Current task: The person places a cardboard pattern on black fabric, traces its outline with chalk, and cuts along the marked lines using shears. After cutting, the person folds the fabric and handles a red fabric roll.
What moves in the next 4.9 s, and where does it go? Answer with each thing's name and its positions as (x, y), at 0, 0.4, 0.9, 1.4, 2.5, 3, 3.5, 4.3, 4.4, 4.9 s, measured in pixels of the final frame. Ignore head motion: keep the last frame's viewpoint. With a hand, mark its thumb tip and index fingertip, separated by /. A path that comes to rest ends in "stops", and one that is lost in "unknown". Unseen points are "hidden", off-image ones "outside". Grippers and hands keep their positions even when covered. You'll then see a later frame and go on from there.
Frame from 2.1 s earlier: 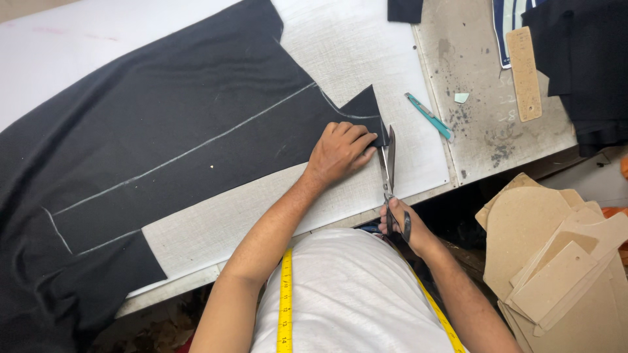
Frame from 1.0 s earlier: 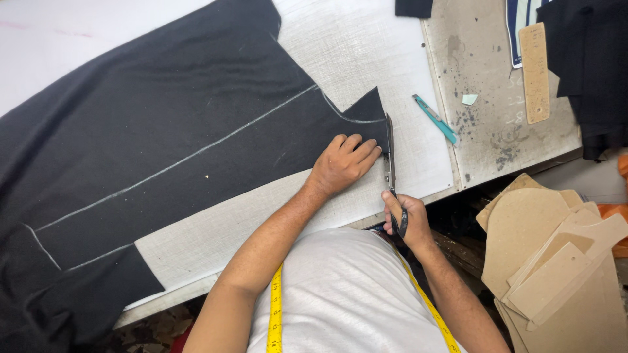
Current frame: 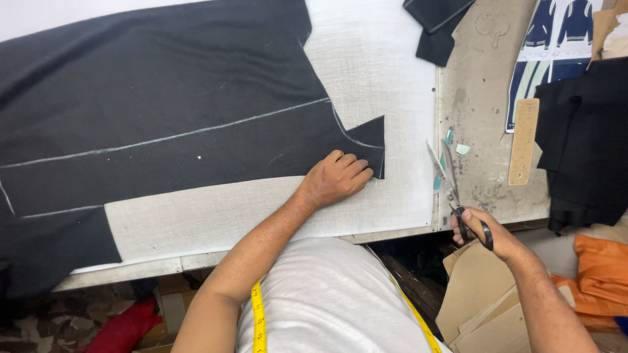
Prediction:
large metal shears with black handles: (452, 196) (436, 188) (440, 173) (434, 148) (420, 164) (416, 152) (413, 172) (401, 184) stops
left hand: (365, 174)/(368, 168) (372, 166)/(374, 160) (380, 168)/(377, 163) (382, 169)/(380, 162) (380, 169)/(378, 164) (381, 172)/(378, 166) (374, 167)/(374, 166) (367, 171)/(369, 167) stops
right hand: (461, 211)/(453, 229) (454, 198)/(457, 219) (453, 183)/(458, 198) (447, 166)/(461, 168) (427, 179)/(443, 191) (419, 171)/(433, 174) (408, 181)/(420, 194) (385, 169)/(387, 186) stops

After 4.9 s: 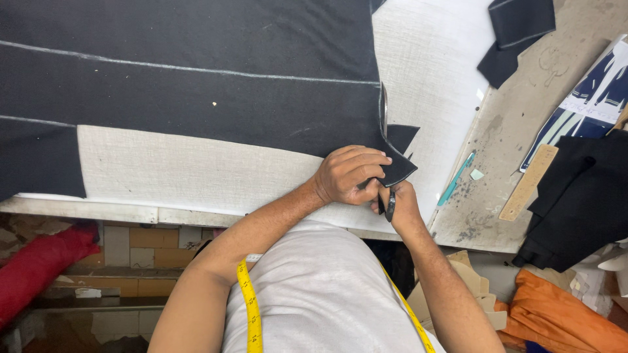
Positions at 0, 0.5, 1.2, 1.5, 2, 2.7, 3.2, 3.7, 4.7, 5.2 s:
large metal shears with black handles: (388, 194) (384, 194) (459, 125) (467, 101) (454, 73) (448, 74) (422, 69) (411, 66) (364, 51) (350, 48)
left hand: (375, 175)/(380, 171) (376, 175)/(380, 170) (375, 102)/(370, 111) (383, 91)/(375, 109) (391, 89)/(384, 91) (392, 88)/(385, 88) (393, 89)/(388, 84) (391, 87)/(387, 85) (348, 138)/(343, 111) (345, 139)/(344, 111)
right hand: (377, 179)/(372, 192) (374, 177)/(368, 198) (469, 143)/(480, 156) (475, 121)/(494, 126) (461, 105)/(476, 81) (456, 101)/(492, 94) (425, 99)/(446, 88) (419, 94)/(441, 83) (377, 80)/(402, 75) (360, 76)/(394, 75)

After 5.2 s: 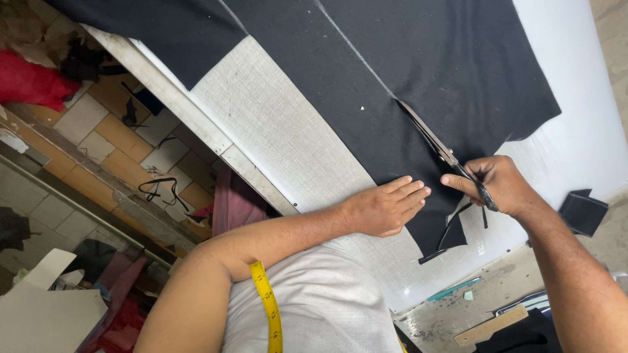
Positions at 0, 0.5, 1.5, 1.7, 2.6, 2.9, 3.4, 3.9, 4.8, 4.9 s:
large metal shears with black handles: (448, 158) (435, 136) (415, 107) (409, 100) (376, 54) (372, 49) (345, 12) outside outside outside
left hand: (408, 220)/(421, 200) (405, 222)/(420, 199) (409, 213)/(419, 192) (410, 211)/(420, 190) (414, 204)/(421, 184) (415, 201)/(422, 181) (414, 196)/(424, 176) (417, 192)/(428, 173) stops
right hand: (447, 182)/(468, 196) (430, 159)/(448, 170) (409, 136)/(435, 149) (403, 125)/(425, 136) (369, 80)/(392, 97) (365, 79)/(393, 96) (336, 42)/(371, 61) outside/(346, 27) outside outside

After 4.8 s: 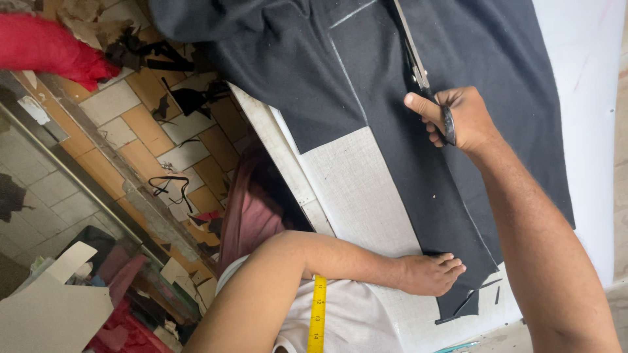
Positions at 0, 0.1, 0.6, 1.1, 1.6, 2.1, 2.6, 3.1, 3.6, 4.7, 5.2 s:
large metal shears with black handles: (421, 78) (419, 79) (446, 140) (376, 191) (373, 168) (370, 164) (364, 141) (361, 125) (363, 130) (334, 268) (259, 190)
large black fabric: (446, 74) (446, 74) (446, 74) (437, 107) (434, 100) (437, 96) (432, 96) (437, 97) (438, 98) (371, 48) (371, 48)
long black fabric panel: hidden hidden hidden hidden hidden hidden hidden hidden hidden (414, 217) (370, 197)
left hand: (441, 287)/(445, 275) (440, 290)/(450, 279) (306, 153)/(309, 126) (300, 141)/(306, 133) (302, 143)/(307, 135) (303, 143)/(308, 136) (302, 146)/(307, 139) (304, 147)/(308, 141) (303, 149)/(308, 143) (378, 183)/(377, 182) (265, 74)/(295, 36)
right hand: (406, 98)/(427, 124) (404, 103)/(426, 126) (442, 157)/(440, 179) (385, 203)/(378, 223) (383, 179)/(378, 204) (371, 178)/(378, 202) (353, 155)/(371, 182) (354, 138)/(370, 168) (351, 147)/(370, 174) (320, 276)/(304, 281) (242, 196)/(225, 212)

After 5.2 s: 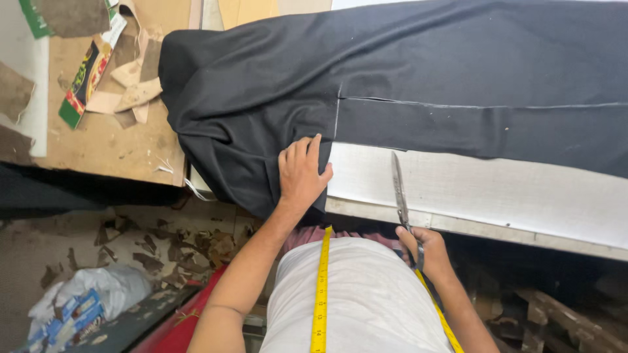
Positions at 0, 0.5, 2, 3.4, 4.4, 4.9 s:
large metal shears with black handles: (403, 216) (335, 190) (335, 173) (620, 296) outside outside
long black fabric panel: (486, 132) (486, 132) (486, 132) (457, 153) (611, 158) outside
left hand: (334, 166)/(324, 136) (311, 168)/(315, 146) (301, 167)/(309, 145) (333, 136)/(326, 137) (558, 143)/(565, 114) outside
right hand: (399, 230)/(402, 247) (324, 194)/(315, 214) (309, 172)/(303, 194) (627, 300)/(608, 308) outside outside

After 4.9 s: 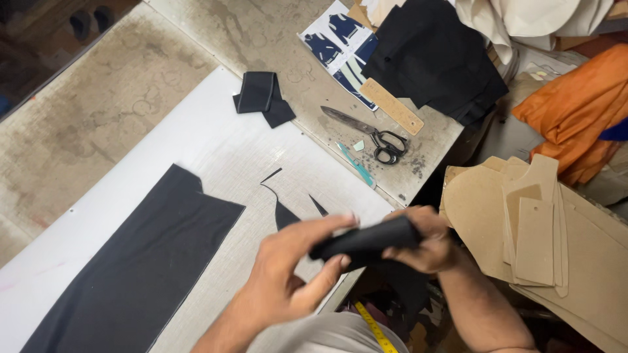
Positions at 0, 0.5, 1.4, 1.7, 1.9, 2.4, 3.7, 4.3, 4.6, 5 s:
large black fabric: (123, 275) (123, 275) (123, 275) (123, 275) (123, 275) outside outside outside outside outside
small black fabric scraps: (286, 216) (295, 207) (216, 315) hidden hidden hidden hidden hidden hidden hidden
left hand: (341, 264)/(345, 221) (317, 213)/(287, 177) (211, 302)/(224, 289) outside outside outside outside outside outside outside
right hand: (386, 253)/(385, 232) (457, 20)/outside (237, 312)/(224, 305) (222, 347)/(213, 344) (221, 316)/(213, 311) (202, 170)/(216, 159) (272, 189)/(274, 166) (247, 185)/(243, 167) (239, 194)/(233, 166) (252, 201)/(260, 176)

